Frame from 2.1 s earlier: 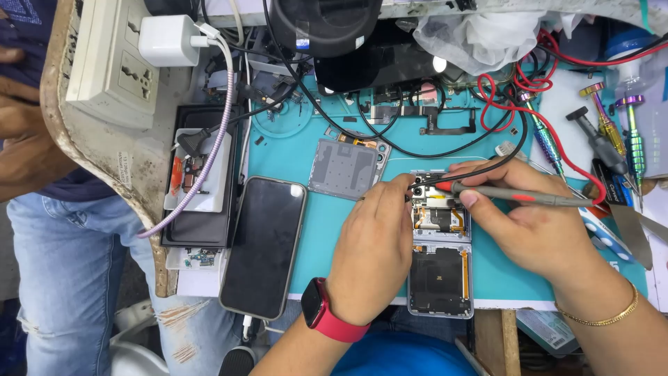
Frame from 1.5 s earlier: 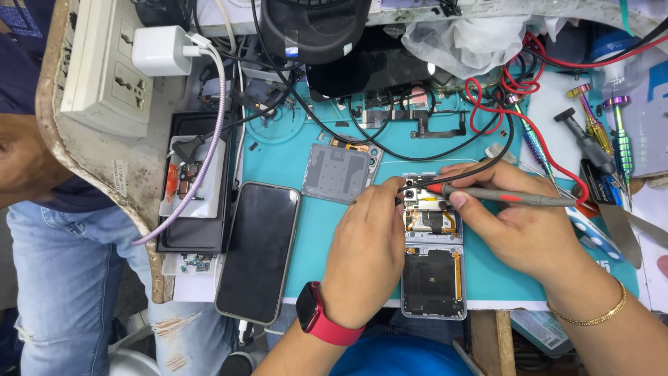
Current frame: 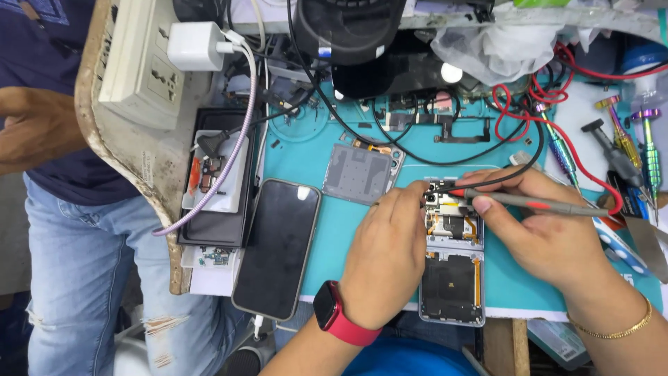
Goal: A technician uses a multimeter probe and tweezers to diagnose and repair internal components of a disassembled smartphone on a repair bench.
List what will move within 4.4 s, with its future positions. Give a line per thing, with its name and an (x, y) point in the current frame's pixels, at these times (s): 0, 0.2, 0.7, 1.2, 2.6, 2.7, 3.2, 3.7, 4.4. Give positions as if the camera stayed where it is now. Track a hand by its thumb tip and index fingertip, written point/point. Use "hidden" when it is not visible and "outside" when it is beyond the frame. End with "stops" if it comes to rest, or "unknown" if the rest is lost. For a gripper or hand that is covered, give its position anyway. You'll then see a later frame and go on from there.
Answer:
black multimeter lead: (445, 187) (443, 188) (443, 189) (443, 189) (445, 184) (448, 188) (426, 192) stops
left hand: (416, 214)/(425, 184) (416, 213)/(424, 184) (417, 214)/(426, 184) (418, 214)/(426, 183) (421, 213)/(426, 192) (420, 212)/(433, 189) (420, 207)/(425, 199) (420, 207)/(421, 205) (420, 206)/(420, 209)
right hand: (477, 199)/(469, 185) (477, 199)/(468, 185) (477, 199)/(467, 184) (477, 199)/(469, 186) (477, 200)/(466, 189) (477, 200)/(469, 182) (476, 201)/(478, 190) stops

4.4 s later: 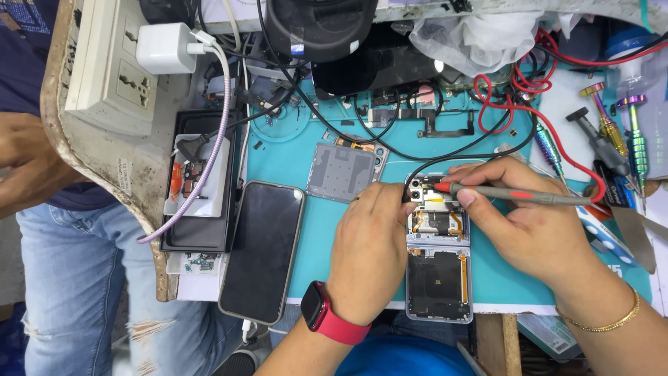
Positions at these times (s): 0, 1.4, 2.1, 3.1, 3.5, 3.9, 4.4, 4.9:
red and grey multimeter probe: (510, 194) (505, 196) (506, 196) (512, 195) (514, 195) (513, 195) (525, 195) (515, 195)

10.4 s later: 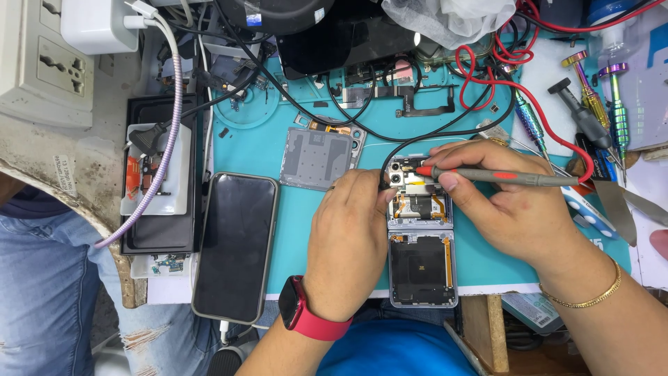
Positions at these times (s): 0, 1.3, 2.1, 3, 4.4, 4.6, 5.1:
right hand: (443, 176)/(438, 168) (438, 179)/(429, 167) (438, 179)/(431, 168) (437, 179)/(450, 170) (431, 184)/(434, 176) stops

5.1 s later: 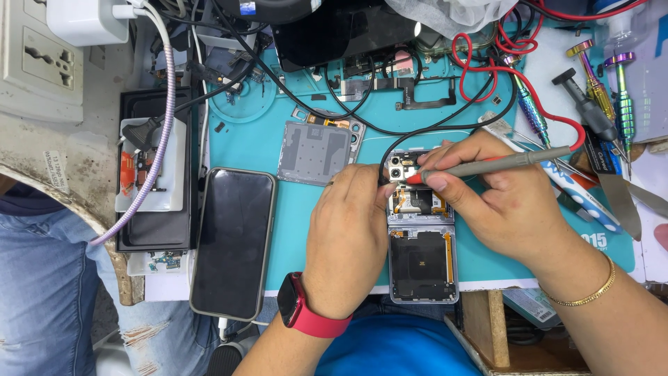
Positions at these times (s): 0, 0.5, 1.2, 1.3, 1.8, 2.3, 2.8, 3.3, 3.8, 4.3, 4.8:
red and grey multimeter probe: (486, 167) (485, 168) (480, 175) (480, 175) (481, 175) (478, 175) (509, 151) (516, 170) (501, 175) stops
right hand: (432, 178)/(436, 169) (433, 178)/(434, 169) (427, 186)/(424, 173) (427, 185)/(425, 173) (427, 187)/(424, 174) (426, 186)/(424, 176) (455, 164)/(456, 161) (456, 166)/(469, 169) (444, 176)/(453, 173) stops

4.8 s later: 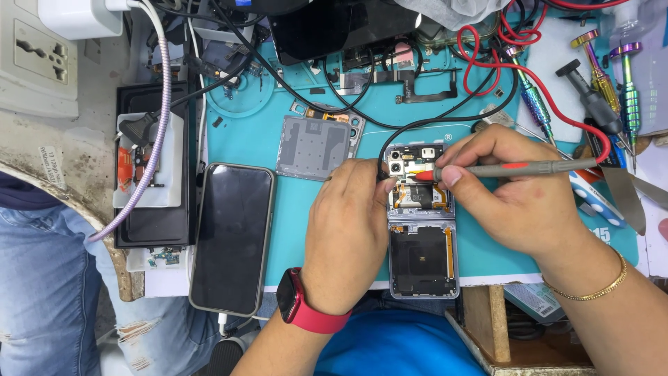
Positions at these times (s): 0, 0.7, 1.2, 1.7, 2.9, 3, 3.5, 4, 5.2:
red and grey multimeter probe: (503, 170) (494, 173) (494, 174) (494, 174) (494, 166) (495, 166) (496, 167) (498, 166) (540, 156)
right hand: (444, 169)/(454, 171) (438, 175)/(445, 172) (438, 175)/(444, 174) (437, 176)/(446, 174) (441, 164)/(451, 158) (443, 163)/(450, 157) (443, 162)/(452, 158) (443, 161)/(454, 159) (482, 142)/(487, 148)

